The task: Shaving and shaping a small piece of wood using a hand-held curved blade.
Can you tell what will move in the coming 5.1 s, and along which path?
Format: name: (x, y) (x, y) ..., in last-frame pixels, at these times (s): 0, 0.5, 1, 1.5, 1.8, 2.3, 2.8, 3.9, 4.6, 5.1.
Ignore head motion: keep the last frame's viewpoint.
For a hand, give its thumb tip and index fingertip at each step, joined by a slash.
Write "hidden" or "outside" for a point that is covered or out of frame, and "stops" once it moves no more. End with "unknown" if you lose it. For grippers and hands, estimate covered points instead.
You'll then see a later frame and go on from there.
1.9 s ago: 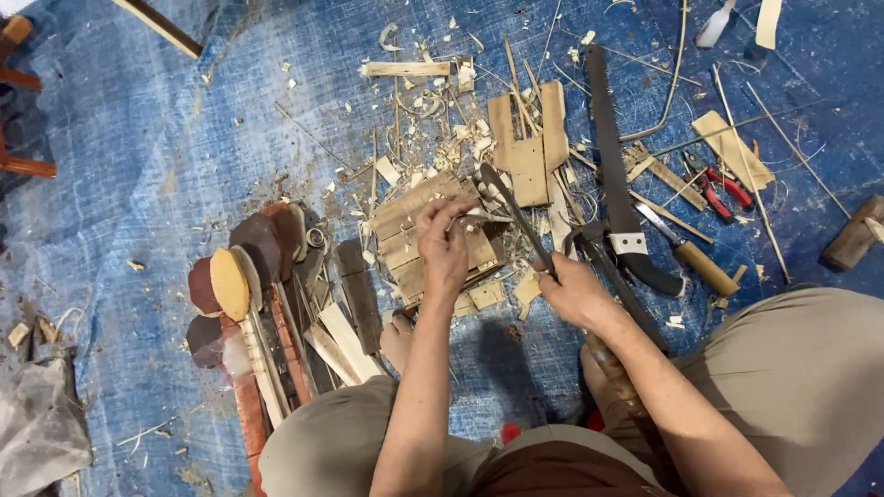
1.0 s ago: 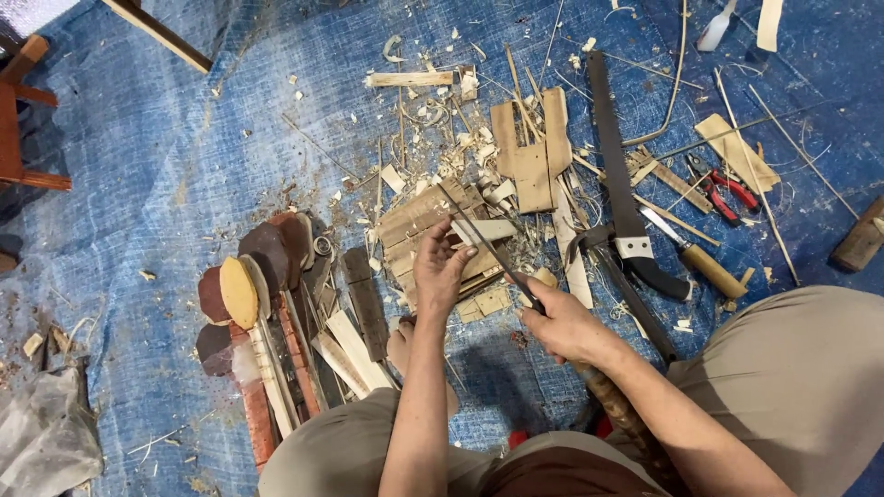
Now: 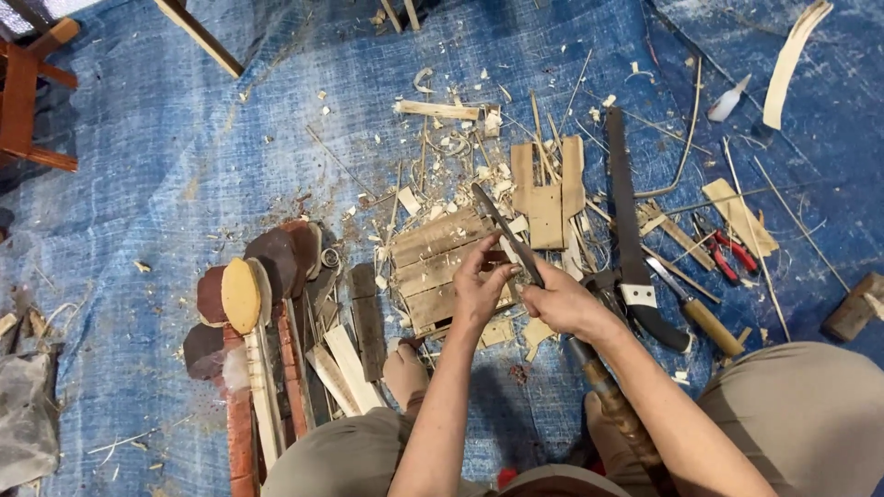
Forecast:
long curved blade with wooden handle: (533, 273) (537, 277) (538, 279) (533, 288) (530, 290) (528, 288) (533, 286) (538, 289) (541, 288) (537, 300)
small pale piece of wood: (510, 248) (516, 248) (515, 249) (509, 255) (506, 259) (505, 258) (507, 256) (510, 271) (500, 253) (502, 265)
left hand: (522, 267)/(499, 233) (522, 267)/(501, 235) (525, 269)/(503, 237) (518, 271)/(501, 238) (518, 273)/(501, 240) (515, 273)/(494, 241) (511, 268)/(495, 238) (509, 286)/(501, 261) (509, 263)/(491, 236) (516, 285)/(495, 252)
right hand: (524, 285)/(519, 248) (525, 288)/(520, 246) (529, 291)/(521, 249) (524, 299)/(511, 262) (520, 302)/(513, 260) (519, 299)/(513, 266) (522, 301)/(510, 280) (526, 313)/(524, 293) (530, 304)/(526, 269) (528, 312)/(517, 271)

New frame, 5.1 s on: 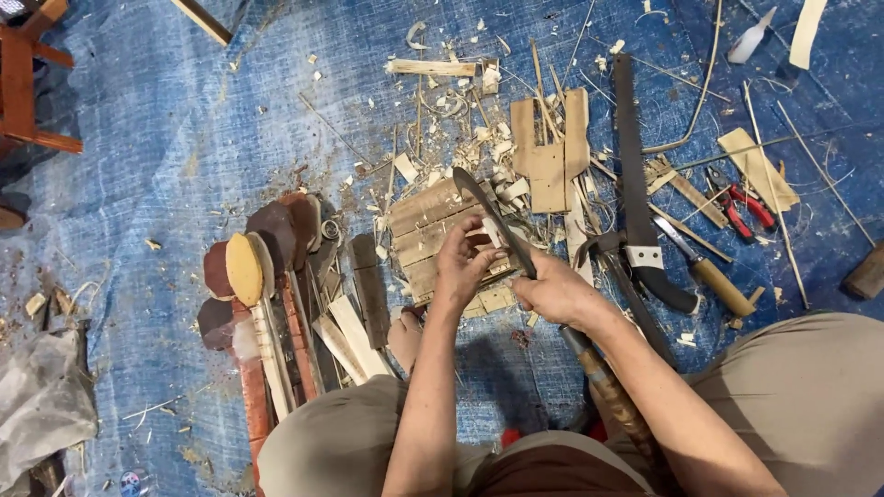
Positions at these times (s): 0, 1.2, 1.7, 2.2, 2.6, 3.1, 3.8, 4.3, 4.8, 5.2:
long curved blade with wooden handle: (528, 268) (523, 269) (523, 268) (520, 262) (524, 266) (559, 289) (537, 291) (537, 292) (534, 293) (541, 295)
left hand: (509, 253)/(486, 220) (501, 249)/(477, 224) (500, 245)/(476, 220) (499, 244)/(475, 218) (483, 249)/(461, 221) (463, 230)/(456, 219) (471, 227)/(464, 224) stops
right hand: (517, 282)/(506, 239) (497, 282)/(501, 237) (498, 279)/(505, 235) (497, 278)/(503, 233) (506, 285)/(516, 248) (546, 303)/(533, 284) (532, 300)/(528, 305) stops

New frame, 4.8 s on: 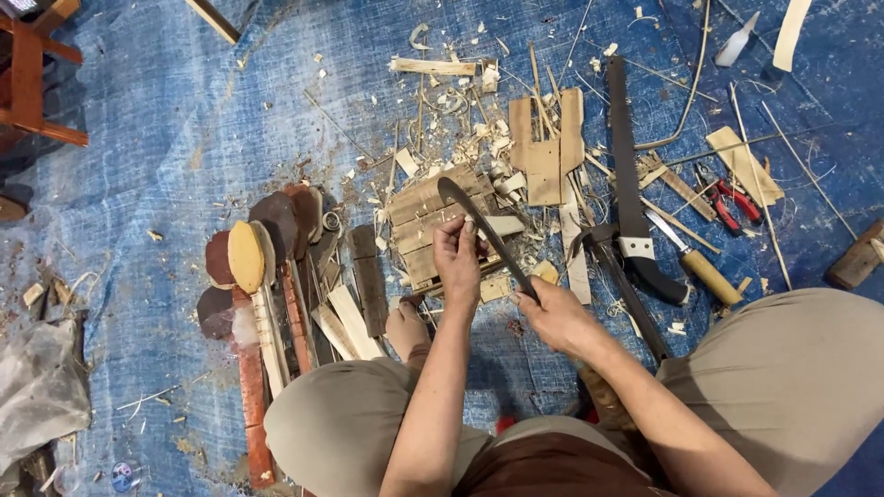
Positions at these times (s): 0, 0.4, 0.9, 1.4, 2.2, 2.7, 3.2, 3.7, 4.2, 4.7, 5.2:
long curved blade with wooden handle: (528, 287) (535, 288) (535, 288) (536, 287) (533, 288) (534, 286) (537, 285) (536, 284) (529, 291) (542, 282) (560, 272)
small pale piece of wood: (495, 225) (492, 228) (492, 227) (495, 226) (495, 228) (492, 227) (491, 225) (490, 224) (491, 225) (477, 224) (448, 212)
left hand: (468, 223)/(462, 222) (467, 223)/(463, 222) (467, 224)/(463, 222) (473, 224)/(468, 220) (471, 227)/(467, 224) (464, 227)/(460, 223) (464, 225)/(460, 222) (466, 225)/(460, 222) (465, 226)/(459, 223) (481, 230)/(451, 214) (415, 208)/(406, 192)
right hand: (523, 297)/(520, 302) (526, 299)/(523, 302) (526, 300)/(523, 302) (531, 298)/(528, 303) (525, 302)/(523, 303) (528, 299)/(523, 303) (529, 301)/(526, 304) (527, 300)/(525, 305) (523, 301)/(519, 303) (533, 293)/(533, 293) (548, 281)/(547, 278)

